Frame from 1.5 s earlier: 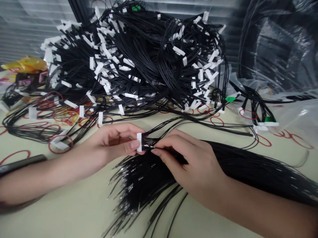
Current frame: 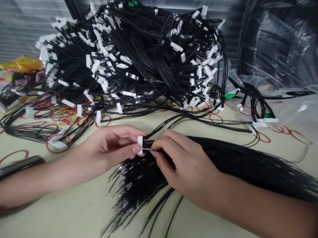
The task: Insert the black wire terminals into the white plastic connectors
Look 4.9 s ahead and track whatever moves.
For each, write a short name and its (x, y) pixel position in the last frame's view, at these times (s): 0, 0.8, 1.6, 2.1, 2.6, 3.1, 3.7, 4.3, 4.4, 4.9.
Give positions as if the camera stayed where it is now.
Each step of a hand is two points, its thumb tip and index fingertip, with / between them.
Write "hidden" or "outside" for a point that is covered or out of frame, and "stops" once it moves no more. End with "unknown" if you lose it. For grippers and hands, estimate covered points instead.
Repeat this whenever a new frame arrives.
white connector with black wires: (140, 145) (134, 140) (131, 135) (136, 142) (139, 145) (140, 151) (136, 135) stops
few black wires with metal terminals: (151, 150) (157, 135) (155, 136) (156, 138) (154, 142) (151, 149) hidden hidden hidden hidden
few black wires with metal terminals: hidden hidden hidden hidden hidden hidden hidden (150, 159) (150, 167) (155, 140)
left hand: (144, 152)/(150, 144) (134, 147)/(151, 136) (135, 136)/(136, 145) (141, 141)/(142, 151) (143, 144)/(149, 150) (142, 149)/(148, 157) (138, 133)/(140, 141) (137, 132)/(138, 140) stops
right hand: (157, 148)/(154, 156) (158, 135)/(149, 134) (160, 135)/(154, 143) (162, 140)/(154, 140) (161, 141)/(158, 141) (158, 146)/(152, 150) (156, 158)/(154, 164) (155, 158)/(150, 168) (154, 163)/(151, 173) (159, 138)/(158, 151)

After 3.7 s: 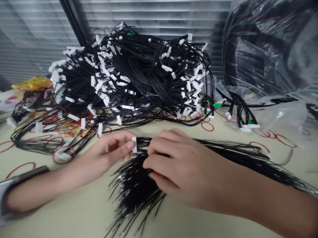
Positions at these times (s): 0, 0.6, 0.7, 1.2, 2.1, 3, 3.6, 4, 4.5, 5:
white connector with black wires: (134, 145) (131, 144) (132, 144) (132, 145) (133, 149) (135, 154) (136, 157) stops
few black wires with metal terminals: hidden (146, 167) (146, 173) (150, 149) (151, 145) (150, 152) (150, 154) (146, 159) stops
left hand: (136, 143)/(138, 150) (135, 142)/(136, 149) (135, 143)/(136, 150) (133, 143)/(136, 149) (137, 148)/(138, 153) (138, 153)/(142, 158) (138, 155)/(141, 163) (137, 154)/(142, 164) stops
right hand: (151, 165)/(150, 170) (151, 165)/(146, 174) (150, 170)/(147, 179) (154, 147)/(153, 159) (156, 142)/(156, 153) (156, 150)/(154, 161) (155, 154)/(151, 161) (153, 158)/(153, 167) (150, 157)/(152, 163) (150, 158)/(152, 166)

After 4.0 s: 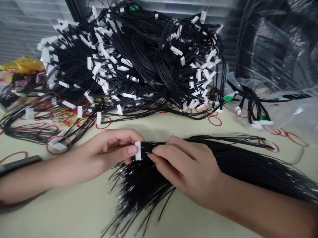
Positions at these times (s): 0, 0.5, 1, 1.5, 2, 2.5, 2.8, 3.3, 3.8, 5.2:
white connector with black wires: (138, 150) (138, 151) (139, 151) (138, 155) (139, 157) (141, 162) (141, 152) (138, 143) (138, 144) (141, 155)
few black wires with metal terminals: (150, 153) (151, 152) (151, 153) (150, 155) (149, 156) (148, 160) (149, 157) (147, 155) (152, 152) (150, 158)
left hand: (140, 147)/(145, 158) (140, 148)/(147, 158) (142, 149)/(147, 159) (142, 153)/(142, 162) (143, 155)/(147, 163) (143, 159)/(144, 168) (142, 151)/(141, 163) (142, 143)/(144, 149) (141, 143)/(143, 150) (141, 151)/(146, 162)
right hand: (158, 152)/(157, 162) (155, 151)/(156, 158) (155, 152)/(156, 160) (158, 157)/(155, 165) (154, 156)/(153, 162) (156, 161)/(153, 168) (149, 161)/(149, 158) (151, 149)/(155, 162) (162, 149)/(157, 158) (161, 155)/(156, 168)

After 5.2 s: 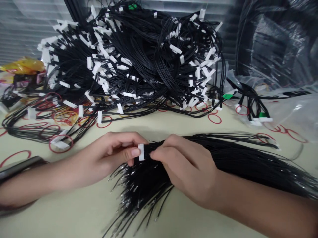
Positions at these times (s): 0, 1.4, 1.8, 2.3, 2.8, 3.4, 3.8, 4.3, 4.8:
white connector with black wires: (142, 152) (136, 135) (136, 135) (135, 135) (135, 135) (136, 136) (136, 137) (136, 139) (138, 143)
few black wires with metal terminals: hidden (156, 149) (156, 139) (164, 136) (163, 138) (162, 136) (162, 137) (161, 140) (157, 144)
left hand: (141, 148)/(146, 159) (140, 135)/(141, 140) (138, 134)/(140, 139) (138, 135)/(139, 140) (137, 134)/(140, 139) (138, 136)/(140, 139) (139, 139)/(140, 142) (137, 138)/(142, 143) (140, 142)/(143, 148)
right hand: (161, 151)/(157, 164) (162, 149)/(165, 160) (159, 141)/(155, 147) (170, 138)/(168, 150) (171, 141)/(175, 155) (169, 140)/(170, 152) (167, 142)/(172, 156) (168, 144)/(172, 157) (164, 146)/(166, 159)

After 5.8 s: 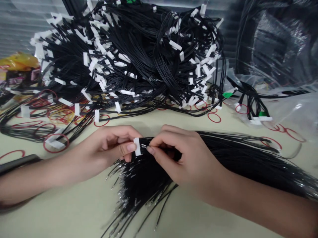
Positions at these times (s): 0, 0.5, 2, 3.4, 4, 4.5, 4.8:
white connector with black wires: (137, 147) (139, 154) (140, 156) (138, 150) (136, 143) (137, 146) (137, 146)
few black wires with metal terminals: (148, 147) (145, 154) (147, 155) (150, 150) stops
left hand: (138, 147)/(141, 154) (140, 151)/(141, 161) (143, 156)/(141, 164) (142, 148)/(144, 156) (141, 144)/(143, 146) (138, 144)/(143, 153) (138, 143)/(143, 152)
right hand: (152, 146)/(151, 156) (148, 150)/(149, 159) (153, 149)/(152, 162) (158, 146)/(152, 157) (162, 145)/(157, 159) (162, 146)/(155, 159) (163, 148)/(155, 158)

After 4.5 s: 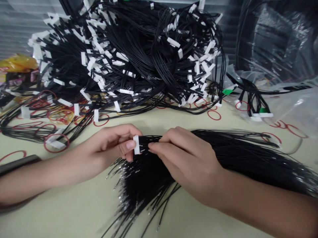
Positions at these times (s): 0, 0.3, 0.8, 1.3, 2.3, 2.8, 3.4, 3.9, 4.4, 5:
white connector with black wires: (136, 145) (136, 144) (137, 148) (135, 140) (135, 137) (136, 139) (139, 149) (136, 137) stops
few black wires with metal terminals: (148, 148) (148, 148) (144, 150) (146, 155) (153, 140) (151, 144) (147, 152) hidden hidden hidden
few black wires with metal terminals: hidden hidden hidden hidden hidden hidden hidden hidden (153, 150) (155, 140)
left hand: (137, 143)/(142, 152) (138, 142)/(142, 151) (139, 145)/(141, 156) (139, 139)/(140, 147) (138, 137)/(140, 142) (147, 135)/(147, 134) (140, 149)/(142, 156) (137, 136)/(143, 139) (136, 137)/(140, 142) (137, 137)/(141, 142)
right hand: (161, 144)/(154, 157) (162, 146)/(155, 157) (157, 146)/(150, 156) (154, 146)/(148, 151) (164, 140)/(158, 147) (161, 142)/(158, 150) (156, 149)/(155, 160) (168, 169)/(159, 176) (157, 148)/(159, 158) (160, 140)/(159, 148)

